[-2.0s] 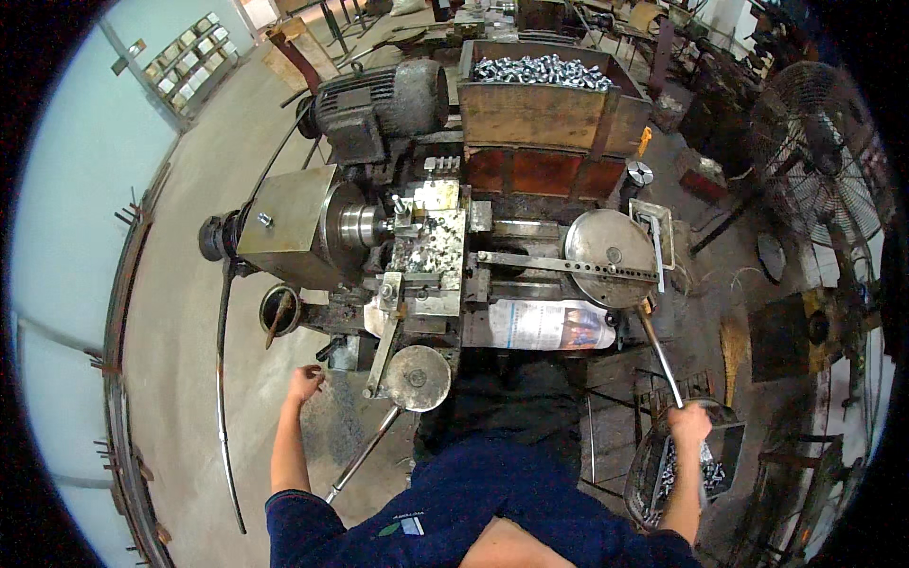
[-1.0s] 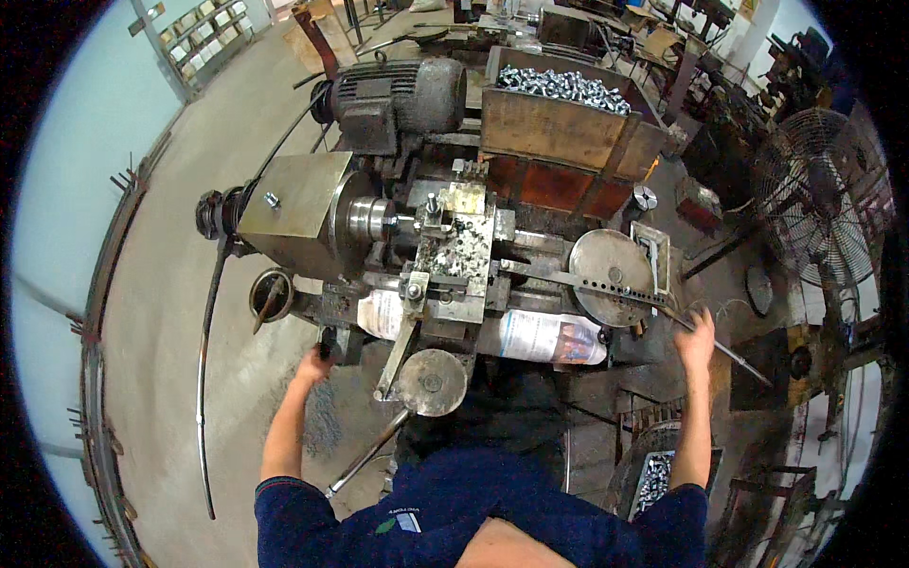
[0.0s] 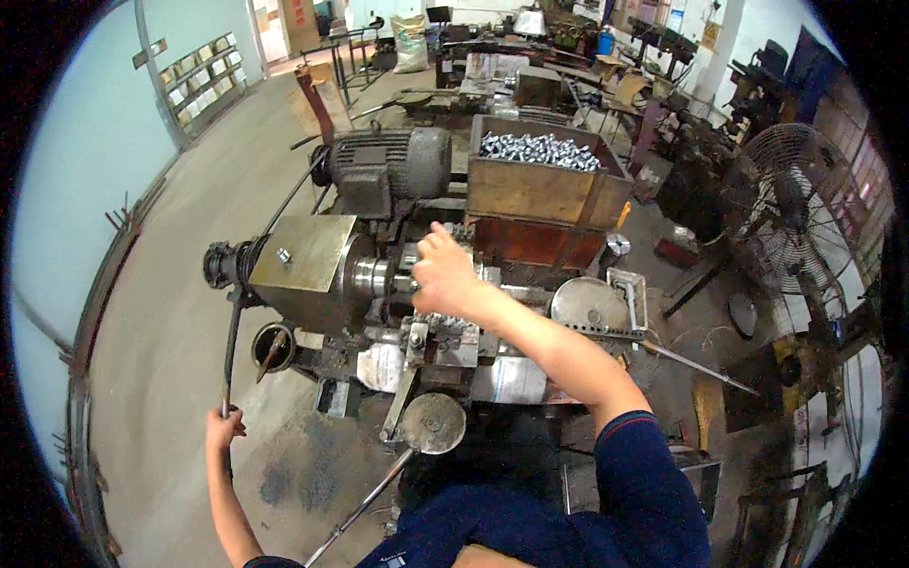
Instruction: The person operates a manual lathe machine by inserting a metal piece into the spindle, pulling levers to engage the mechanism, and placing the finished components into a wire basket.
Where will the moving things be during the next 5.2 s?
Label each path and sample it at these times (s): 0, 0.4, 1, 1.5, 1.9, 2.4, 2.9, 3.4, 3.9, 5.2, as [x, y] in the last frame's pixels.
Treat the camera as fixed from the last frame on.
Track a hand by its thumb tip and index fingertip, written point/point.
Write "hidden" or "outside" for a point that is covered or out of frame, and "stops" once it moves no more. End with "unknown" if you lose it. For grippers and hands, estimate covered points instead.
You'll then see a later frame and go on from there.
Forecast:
straight steel feed lever: [699, 366] [699, 366] [699, 366] [699, 366] [699, 366] [699, 366] [699, 366] [699, 366] [699, 366] [646, 433]
long curved clamping lever: [227, 398] [229, 383] [228, 385] [227, 387] [227, 389] [242, 394] [243, 430] [244, 426] [198, 403] [209, 405]
small shiny metal piece: hidden hidden hidden [670, 511] [708, 496] [496, 316] [415, 272] [418, 270] [420, 271] [397, 279]
left hand: [239, 410]/[237, 410] [240, 400]/[240, 400] [245, 385]/[244, 376] [242, 384]/[243, 385] [237, 389]/[240, 394] [252, 403]/[244, 397] [255, 435]/[243, 437] [254, 436]/[242, 431] [196, 418]/[192, 412] [304, 461]/[300, 454]
right hand: [428, 294]/[430, 275] [537, 260]/[531, 222] [699, 509]/[701, 509] [675, 510]/[682, 510] [700, 487]/[699, 488] [497, 340]/[475, 312] [409, 301]/[412, 286] [398, 289]/[406, 286] [407, 285]/[404, 273] [642, 459]/[655, 450]

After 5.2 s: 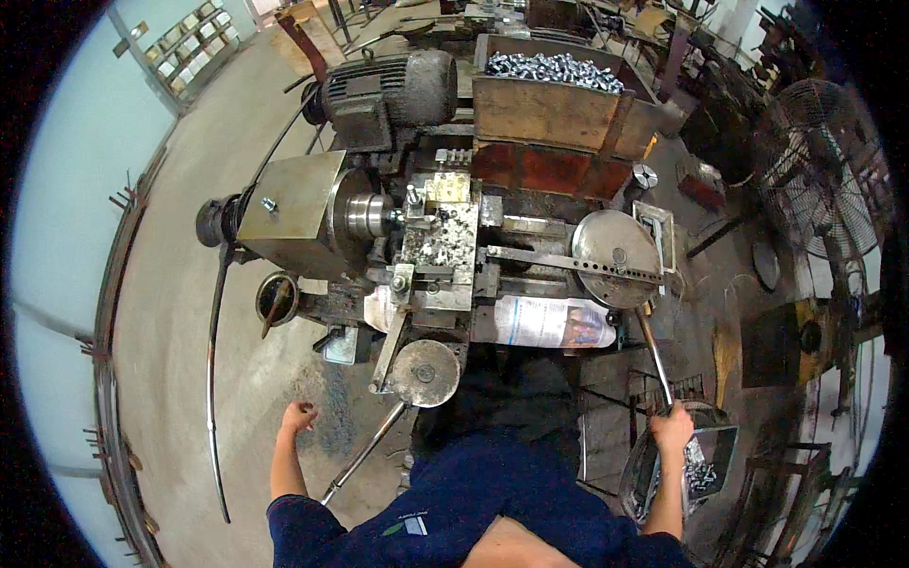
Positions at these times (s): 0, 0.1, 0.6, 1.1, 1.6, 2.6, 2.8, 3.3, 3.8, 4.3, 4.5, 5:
straight steel feed lever: [665, 390] [659, 390] [660, 386] [728, 318] stops
long curved clamping lever: [210, 369] [210, 369] [210, 369] [210, 369] [210, 369] [237, 367] [236, 360] [235, 357] hidden hidden hidden [230, 342]
small shiny metal piece: [395, 216] [395, 216] [395, 216] [395, 216] [395, 216] [385, 214] [424, 171] hidden hidden hidden hidden hidden
left hand: [315, 413]/[312, 405] [315, 407]/[313, 400] [320, 381]/[317, 373] [323, 341]/[314, 330] [338, 349]/[329, 344] [254, 374]/[241, 381] [252, 365]/[256, 360] [247, 360]/[251, 356] [242, 349]/[253, 342] [235, 344]/[242, 338] stops
right hand: [659, 418]/[674, 410] [651, 423]/[666, 414] [659, 410]/[670, 409] [709, 316]/[725, 299] [668, 356]/[679, 334] [397, 246]/[398, 235] [429, 214]/[430, 194] [565, 159]/[555, 116] [747, 412]/[751, 405] [692, 475]/[700, 477] [695, 474]/[703, 476] [704, 478]/[706, 480]

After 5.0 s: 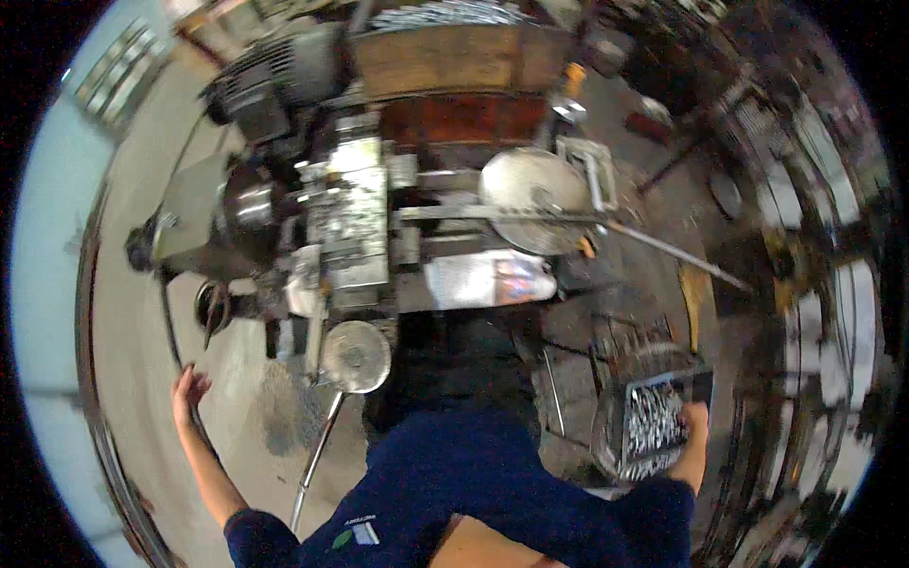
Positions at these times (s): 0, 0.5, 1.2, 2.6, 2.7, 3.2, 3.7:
straight steel feed lever: [677, 256] [677, 256] [677, 256] [677, 256] [677, 256] [678, 252] [645, 312]
long curved clamping lever: [182, 369] [188, 383] [201, 409] [168, 416] stops
small black switch handle: hidden hidden hidden hidden [288, 341] [268, 340] [272, 344]
small shiny metal piece: [690, 412] [693, 346] [293, 198] [278, 206] stops
left hand: [189, 368]/[196, 361] [196, 374]/[202, 367] [220, 415]/[209, 414] [262, 358]/[255, 352] [290, 355]/[281, 347] [267, 350]/[268, 341] [269, 390]/[263, 381]
right hand: [686, 410]/[690, 412] [694, 354]/[695, 360] [307, 222]/[309, 207] [387, 198]/[374, 176] [462, 201]/[450, 179] [658, 249]/[661, 229] [648, 335]/[660, 329]

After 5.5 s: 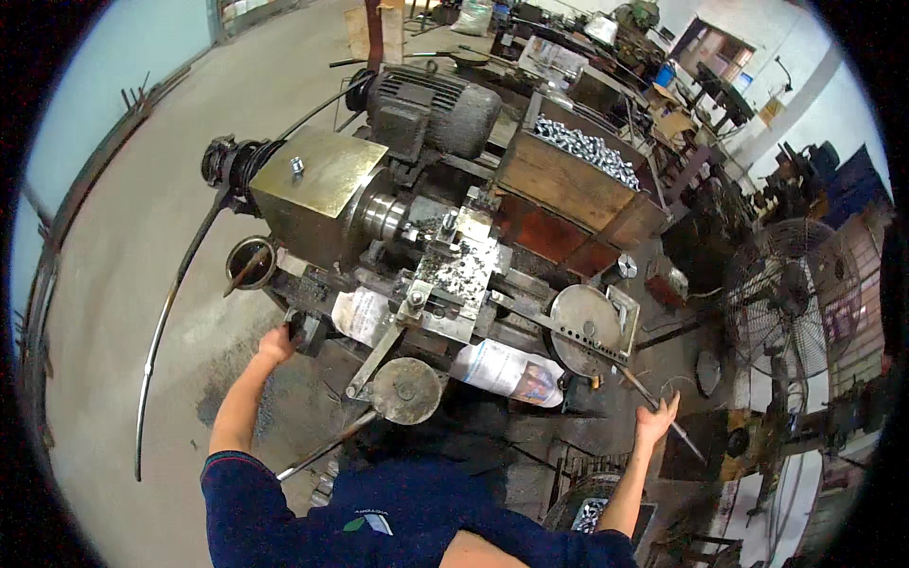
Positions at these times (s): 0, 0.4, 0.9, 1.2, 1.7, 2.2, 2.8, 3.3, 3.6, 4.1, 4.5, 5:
long curved clamping lever: [165, 315] [165, 315] [199, 325] [187, 315] [190, 307] [191, 299] [192, 291] [202, 302] [205, 310] [195, 343] [155, 320] [167, 332]
small shiny metal piece: [409, 227] [409, 227] [407, 226] [461, 198] hidden hidden hidden hidden hidden hidden hidden hidden
small shiny metal piece: hidden hidden hidden hidden hidden hidden [609, 515] [648, 428] [449, 252] [402, 225] stops
left hand: [297, 340]/[287, 332] [223, 297]/[222, 285] [212, 346]/[190, 339] [201, 328]/[201, 324] [198, 321]/[198, 314] [199, 289]/[200, 290] [199, 288]/[199, 298] [211, 298]/[214, 301] [213, 324]/[201, 310] [205, 360]/[189, 342] [151, 334]/[149, 331] [222, 309]/[214, 299]
right hand: [646, 405]/[663, 395] [504, 286]/[495, 256] [405, 252]/[409, 239] [467, 236]/[476, 224] [604, 302]/[612, 274] [642, 520]/[642, 520] [610, 507]/[619, 505] [641, 447]/[642, 436] [465, 304]/[456, 268] [404, 251]/[409, 239] [398, 244]/[405, 235] [519, 280]/[515, 252]

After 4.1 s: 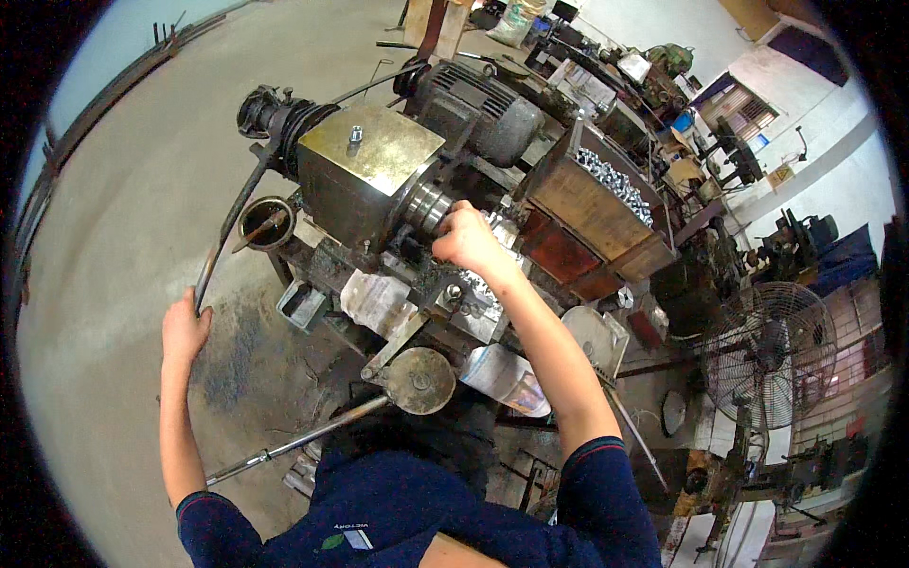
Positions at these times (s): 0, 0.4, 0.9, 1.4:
long curved clamping lever: [200, 291] [158, 258] [168, 273] [168, 273]
left hand: [207, 311]/[193, 289] [150, 272]/[148, 268] [234, 262]/[227, 249] [279, 299]/[282, 290]
right hand: [445, 244]/[450, 233] [443, 236]/[449, 229] [552, 295]/[554, 269] [627, 429]/[636, 418]

